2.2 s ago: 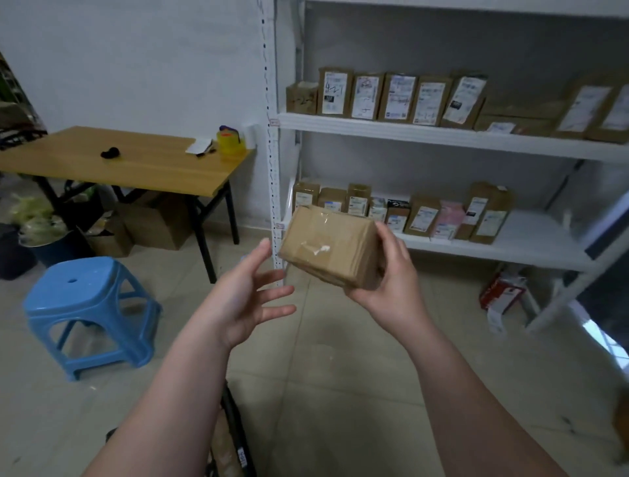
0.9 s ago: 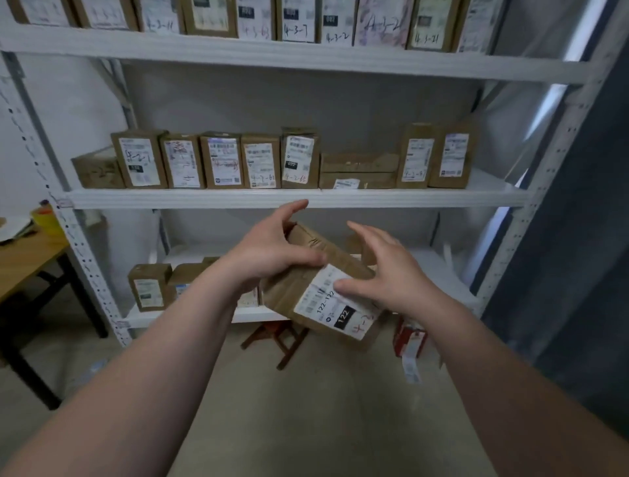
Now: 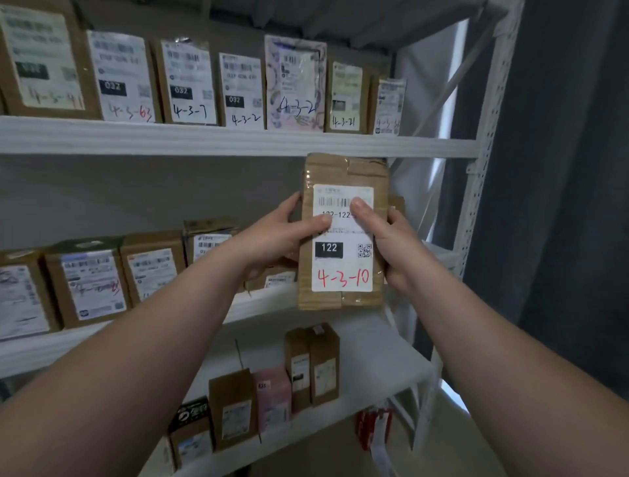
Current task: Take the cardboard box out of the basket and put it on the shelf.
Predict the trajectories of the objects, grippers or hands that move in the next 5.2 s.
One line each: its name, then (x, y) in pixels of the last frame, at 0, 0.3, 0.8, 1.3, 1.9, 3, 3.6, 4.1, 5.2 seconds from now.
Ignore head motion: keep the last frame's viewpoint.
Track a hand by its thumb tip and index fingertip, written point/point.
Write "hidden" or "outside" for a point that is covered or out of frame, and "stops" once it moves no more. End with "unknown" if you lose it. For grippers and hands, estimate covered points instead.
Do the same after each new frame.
brown cardboard box labeled 4-3-10: (343, 232) (388, 165) (456, 108) (445, 92) (421, 96) (421, 97) (444, 98) hidden hidden
left hand: (332, 220)/(308, 190) (380, 149)/(361, 137) (417, 110)/(404, 82) (406, 107)/(407, 71) (408, 104)/(397, 76) (409, 111)/(407, 73) (377, 142)/(373, 99) (221, 277)/(180, 210) unknown
right hand: (348, 205)/(358, 207) (388, 152)/(388, 157) (460, 95)/(471, 90) (451, 71)/(455, 75) (425, 95)/(424, 96) (407, 116)/(428, 98) (384, 145)/(390, 114) (227, 261)/(210, 207) unknown

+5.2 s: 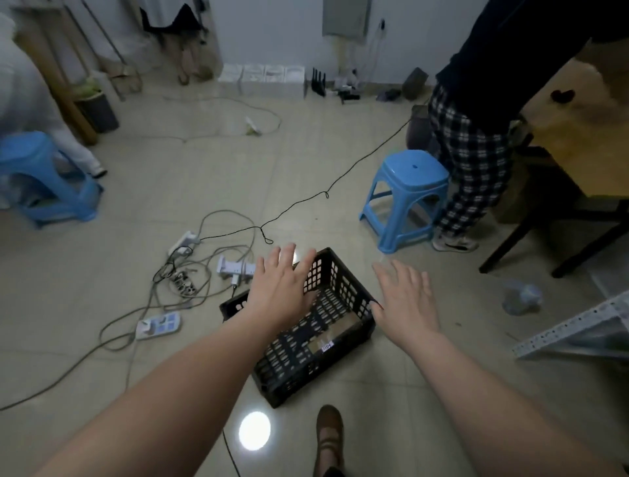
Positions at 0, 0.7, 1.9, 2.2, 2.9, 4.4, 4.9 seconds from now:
left hand: (318, 285)/(312, 242) (302, 292)/(298, 267) (322, 354)/(316, 330) (312, 341)/(307, 321) (302, 330)/(296, 309) (357, 229)/(346, 194) (419, 214)/(419, 216)
right hand: (369, 296)/(376, 256) (340, 295)/(338, 276) (332, 337)/(326, 327) (326, 332)/(320, 320) (316, 330)/(307, 305) (381, 208)/(404, 173) (491, 177)/(565, 209)

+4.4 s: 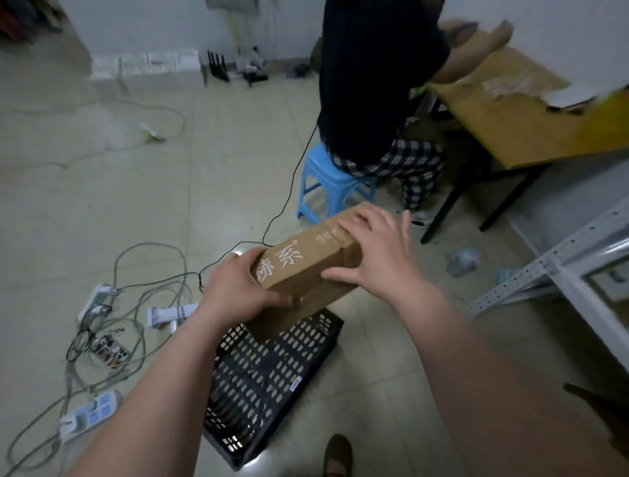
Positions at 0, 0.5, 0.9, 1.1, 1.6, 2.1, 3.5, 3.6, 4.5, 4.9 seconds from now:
left hand: (296, 303)/(272, 249) (375, 336)/(371, 309) outside/(559, 476) outside unknown
right hand: (319, 270)/(336, 213) (462, 272)/(540, 264) outside outside unknown

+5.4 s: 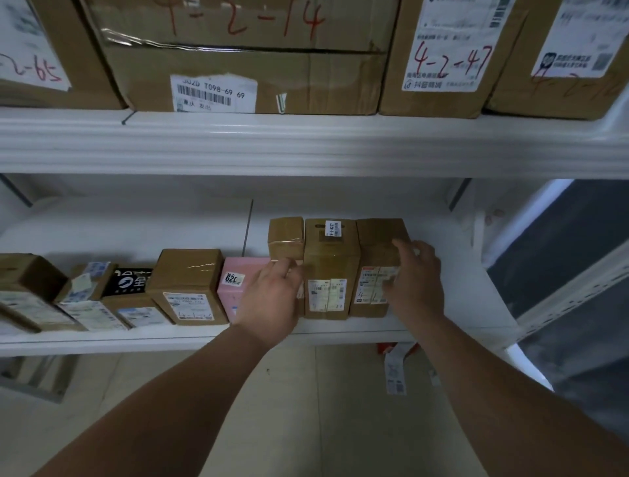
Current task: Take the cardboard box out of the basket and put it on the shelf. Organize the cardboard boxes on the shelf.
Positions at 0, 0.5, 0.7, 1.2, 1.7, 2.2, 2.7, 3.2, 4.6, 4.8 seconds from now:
left hand: (287, 297)/(304, 265) (275, 349)/(295, 325) (289, 353)/(304, 324) (306, 354)/(310, 322) (308, 352)/(311, 321) (244, 348)/(241, 334) (240, 342)/(237, 322) (189, 341)/(182, 328) (111, 297)/(108, 269) (111, 301)/(111, 274)
right hand: (386, 280)/(394, 239) (332, 349)/(333, 330) (326, 346)/(333, 326) (325, 338)/(339, 318) (324, 333)/(340, 313) (267, 348)/(271, 334) (261, 338)/(272, 325) (198, 345)/(211, 325) (151, 300)/(131, 272) (153, 298)/(132, 271)

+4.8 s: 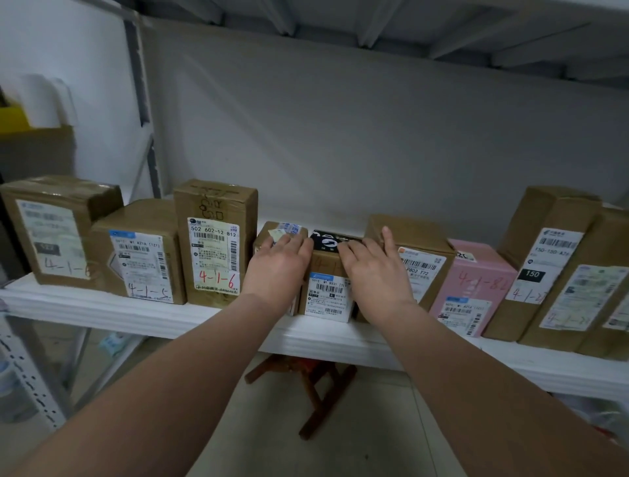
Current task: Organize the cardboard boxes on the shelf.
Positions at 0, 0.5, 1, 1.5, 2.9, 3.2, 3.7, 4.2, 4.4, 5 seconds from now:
left hand: (295, 271)/(304, 236) (298, 254)/(311, 217) (232, 259)/(234, 176) (210, 270)/(220, 186) (166, 261)/(181, 211) (127, 243)/(138, 172) (92, 236)/(103, 180) (104, 236)/(106, 180) (106, 215)/(100, 174) outside
right hand: (359, 270)/(341, 231) (353, 268)/(342, 234) (280, 259)/(285, 184) (232, 254)/(237, 182) (194, 243)/(204, 174) (165, 235)/(180, 168) (149, 245)/(145, 213) (157, 238)/(149, 213) (128, 234)/(145, 201) outside

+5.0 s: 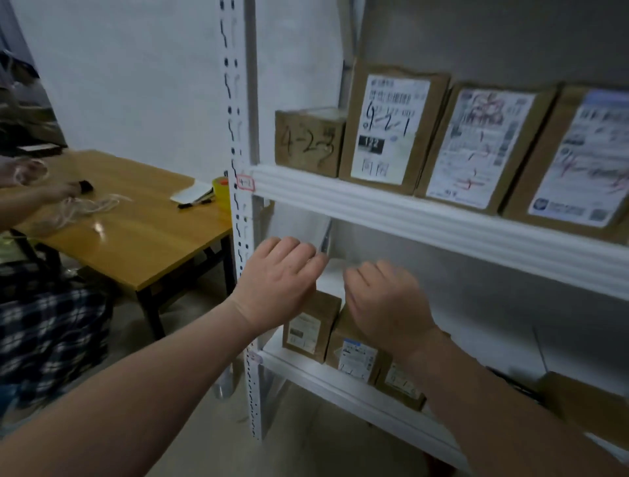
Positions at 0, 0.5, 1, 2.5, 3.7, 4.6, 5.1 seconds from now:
left hand: (307, 270)/(314, 259) (300, 179)/(314, 142) (340, 174)/(349, 159) (563, 139)/(604, 59) (590, 145)/outside outside outside
right hand: (364, 282)/(364, 294) (367, 178)/(363, 150) (380, 181)/(387, 179) outside outside outside outside

